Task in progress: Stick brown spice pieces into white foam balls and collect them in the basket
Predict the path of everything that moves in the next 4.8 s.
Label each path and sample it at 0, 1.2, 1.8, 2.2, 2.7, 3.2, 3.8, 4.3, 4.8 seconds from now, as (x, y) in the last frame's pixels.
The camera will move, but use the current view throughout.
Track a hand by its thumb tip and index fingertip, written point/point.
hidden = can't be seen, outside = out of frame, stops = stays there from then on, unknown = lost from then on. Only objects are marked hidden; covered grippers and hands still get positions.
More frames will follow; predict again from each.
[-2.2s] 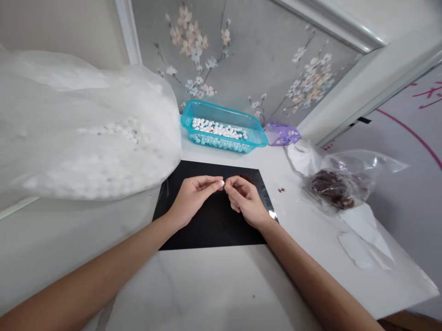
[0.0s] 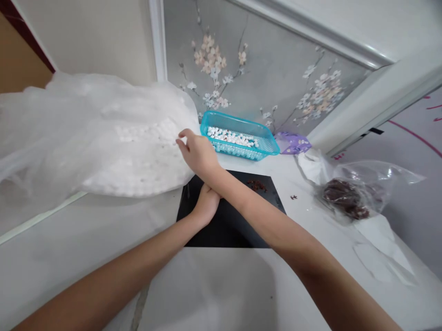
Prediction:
white foam ball: hidden (236, 180) (237, 182) (237, 183) (235, 185) (258, 153) hidden hidden hidden
left hand: (227, 181)/(230, 179) (238, 180)/(236, 178) (240, 184)/(237, 180) (240, 186)/(237, 182) (240, 188)/(237, 183) (235, 180)/(229, 173) unknown
right hand: (180, 140)/(180, 139) (245, 182)/(243, 185) (243, 181)/(243, 185) (242, 183)/(243, 187) (239, 183)/(243, 190) (260, 151)/(262, 156) (163, 150)/(161, 151) (186, 145)/(186, 149) (213, 152)/(213, 163)

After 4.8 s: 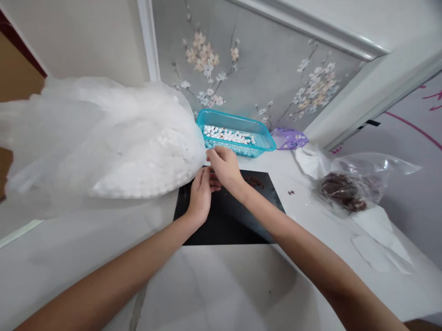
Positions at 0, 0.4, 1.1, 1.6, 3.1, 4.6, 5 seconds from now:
white foam ball: hidden (231, 178) (233, 182) (233, 182) (238, 166) hidden hidden
left hand: (210, 169)/(216, 171) (232, 178)/(232, 174) (234, 179)/(233, 178) (234, 179)/(234, 181) (227, 175)/(229, 175) (235, 181)/(232, 176) (236, 183)/(232, 177)
right hand: (207, 151)/(207, 162) (242, 173)/(240, 185) (243, 180)/(239, 179) (240, 185)/(237, 181) (239, 168)/(237, 162) (253, 181)/(252, 178) (250, 183)/(246, 182)

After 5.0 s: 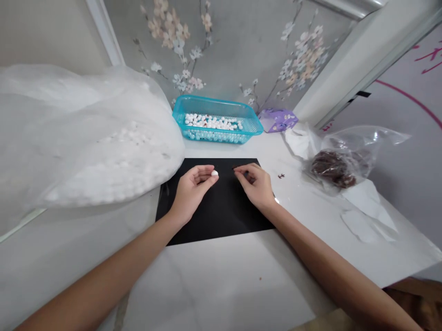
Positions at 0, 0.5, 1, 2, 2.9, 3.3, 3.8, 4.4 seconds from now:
white foam ball: (215, 173) (221, 177) (222, 179) (221, 179) (215, 174) (207, 176) (210, 173) hidden
left hand: (219, 176)/(215, 169) (225, 182)/(222, 173) (225, 184)/(223, 177) (224, 184)/(221, 178) (217, 177)/(211, 176) (211, 178)/(205, 171) (212, 175)/(208, 172) (180, 126)/(174, 127)
right hand: (236, 174)/(233, 173) (230, 177)/(227, 177) (228, 178)/(222, 181) (226, 180)/(228, 184) (239, 174)/(235, 175) (245, 174)/(240, 172) (245, 168)/(238, 167) (244, 168)/(237, 167)

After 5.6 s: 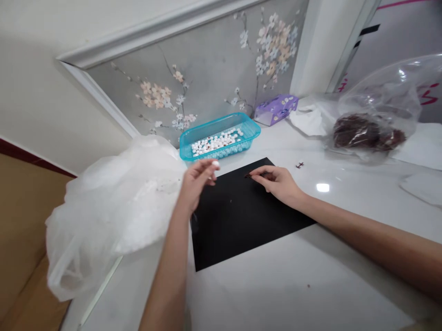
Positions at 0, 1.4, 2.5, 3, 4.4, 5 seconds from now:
white foam ball: (215, 165) (244, 180) (243, 185) (243, 183) hidden hidden
left hand: (215, 168)/(215, 165) (248, 183)/(246, 178) (244, 189)/(244, 182) (241, 182)/(246, 184) (234, 178)/(241, 186) (232, 182)/(234, 181)
right hand: (251, 176)/(250, 177) (249, 178)/(253, 182) (246, 186)/(252, 189) (251, 173)/(252, 182) (174, 166)/(171, 165) (173, 180)/(169, 177)

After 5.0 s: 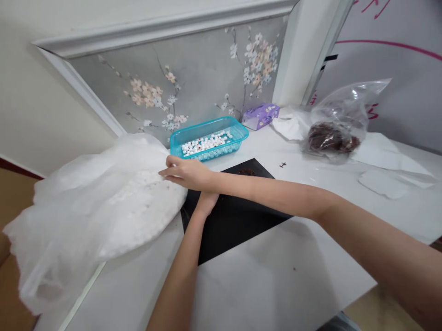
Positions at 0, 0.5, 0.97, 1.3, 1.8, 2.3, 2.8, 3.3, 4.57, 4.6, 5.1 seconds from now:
white foam ball: hidden (225, 172) (223, 173) (223, 172) (228, 175) (226, 174) (216, 168) (220, 171) (228, 173) stops
left hand: (224, 180)/(225, 179) (222, 172)/(225, 172) (224, 173)/(224, 174) (226, 173)/(225, 173) (230, 177)/(228, 173) (229, 176)/(228, 173) (217, 170)/(217, 167) (223, 173)/(221, 169) (229, 178)/(228, 173) stops
right hand: (165, 177)/(160, 176) (226, 175)/(222, 169) (241, 170)/(237, 169) (239, 174)/(236, 175) (238, 173)/(236, 174) (238, 177)/(232, 176) (226, 188)/(219, 188) (224, 192)/(224, 193) (231, 174)/(233, 176) (231, 174)/(233, 176) (230, 175)/(238, 177)

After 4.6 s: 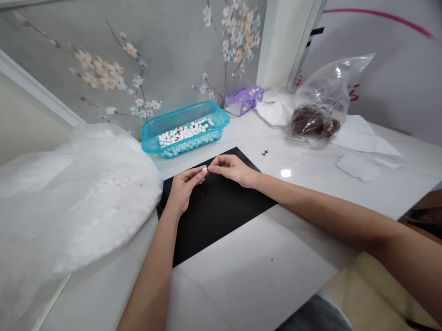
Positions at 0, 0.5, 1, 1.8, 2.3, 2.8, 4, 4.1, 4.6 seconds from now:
white foam ball: hidden hidden hidden hidden hidden (164, 174) (202, 167) (204, 170) (209, 174)
left hand: (206, 173)/(206, 167) (206, 173)/(206, 168) (200, 167)/(206, 170) (202, 168)/(211, 174) (210, 172)/(215, 179) unknown
right hand: (207, 170)/(211, 171) (206, 170)/(216, 172) (210, 170)/(211, 163) (177, 128)/(172, 119) (139, 227)/(143, 217) (163, 183)/(164, 179) (220, 174)/(219, 174) (219, 173)/(218, 173) (219, 173)/(216, 169)

